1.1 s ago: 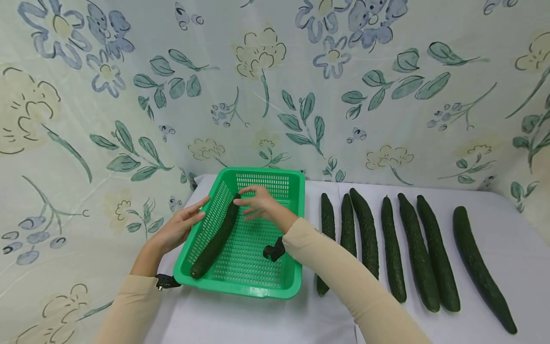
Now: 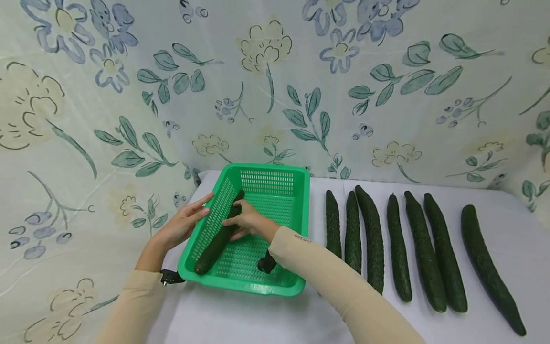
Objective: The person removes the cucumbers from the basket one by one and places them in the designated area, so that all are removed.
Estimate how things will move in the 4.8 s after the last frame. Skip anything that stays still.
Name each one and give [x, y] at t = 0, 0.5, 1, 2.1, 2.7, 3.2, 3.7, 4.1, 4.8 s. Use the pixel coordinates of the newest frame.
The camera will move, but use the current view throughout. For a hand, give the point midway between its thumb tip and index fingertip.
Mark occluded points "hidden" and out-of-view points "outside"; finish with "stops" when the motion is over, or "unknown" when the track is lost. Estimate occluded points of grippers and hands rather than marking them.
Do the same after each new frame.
dark green cucumber: [222, 236] [222, 236] [225, 229] [255, 221] [293, 231] [317, 232] [346, 232] [373, 234] hidden
right hand: [231, 214] [232, 212] [233, 203] [259, 187] [292, 193] [316, 195] [347, 197] [373, 200] unknown

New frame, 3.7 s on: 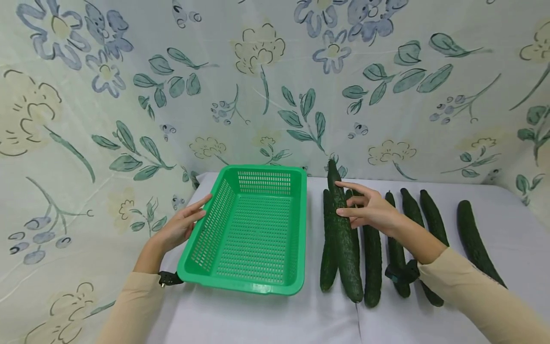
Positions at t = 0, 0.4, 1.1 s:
dark green cucumber: [342, 230] [369, 232] hidden
right hand: [342, 196] [368, 198] unknown

